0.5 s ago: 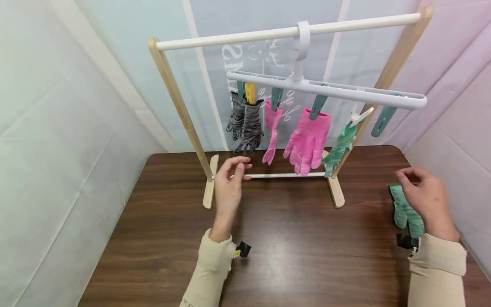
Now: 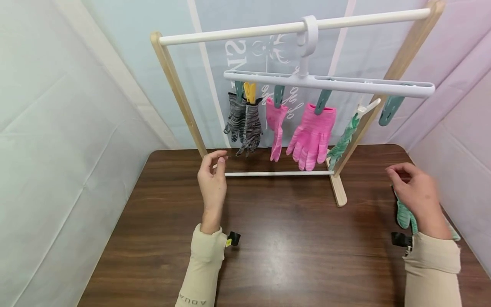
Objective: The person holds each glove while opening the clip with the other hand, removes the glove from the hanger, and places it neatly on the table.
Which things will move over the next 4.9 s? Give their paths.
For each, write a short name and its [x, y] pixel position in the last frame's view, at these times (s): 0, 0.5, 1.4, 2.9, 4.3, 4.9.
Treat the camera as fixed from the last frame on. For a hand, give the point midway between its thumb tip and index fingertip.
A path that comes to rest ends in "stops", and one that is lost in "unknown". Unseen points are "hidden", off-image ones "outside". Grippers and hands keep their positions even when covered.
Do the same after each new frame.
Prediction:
green knit glove: [344, 142] [344, 142] [344, 142] [344, 142] [339, 161] [333, 166]
left hand: [228, 154] [210, 148] [211, 150] [214, 160] stops
right hand: [396, 171] [376, 172] [360, 166] [343, 157] [339, 175] [330, 175]

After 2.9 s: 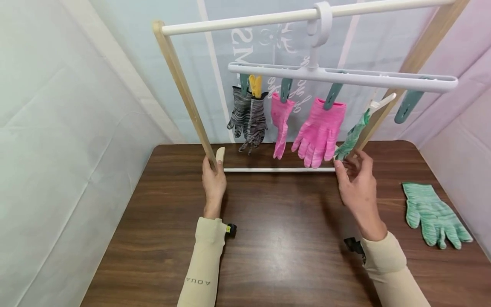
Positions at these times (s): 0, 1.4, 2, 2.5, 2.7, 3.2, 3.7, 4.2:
green knit glove: [352, 138] [349, 159] [343, 164] [345, 160] [344, 161] [339, 164] stops
left hand: [217, 156] [217, 157] [215, 158] [208, 155] [206, 153] [250, 152] [289, 156] [344, 130]
right hand: [353, 155] [349, 173] [340, 173] [338, 171] [335, 172] [331, 177] stops

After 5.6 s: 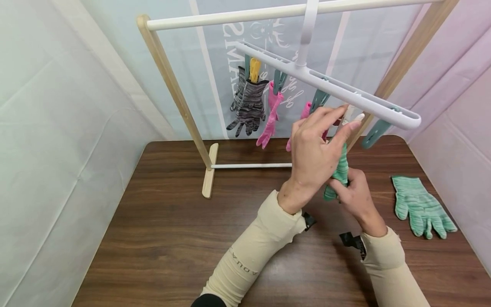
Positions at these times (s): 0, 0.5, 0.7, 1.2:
green knit glove: [339, 173] [350, 174] [358, 173] hidden
left hand: [361, 114] [364, 122] [367, 121] unknown
right hand: [335, 182] [345, 183] [355, 184] unknown

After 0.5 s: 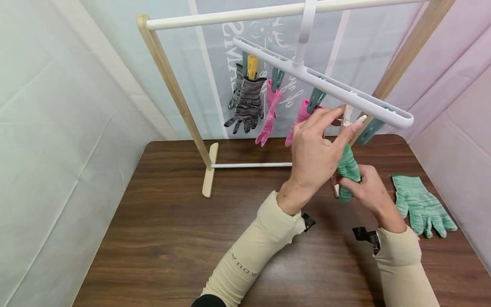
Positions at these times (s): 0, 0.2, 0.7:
right hand: [343, 180] [353, 181] unknown

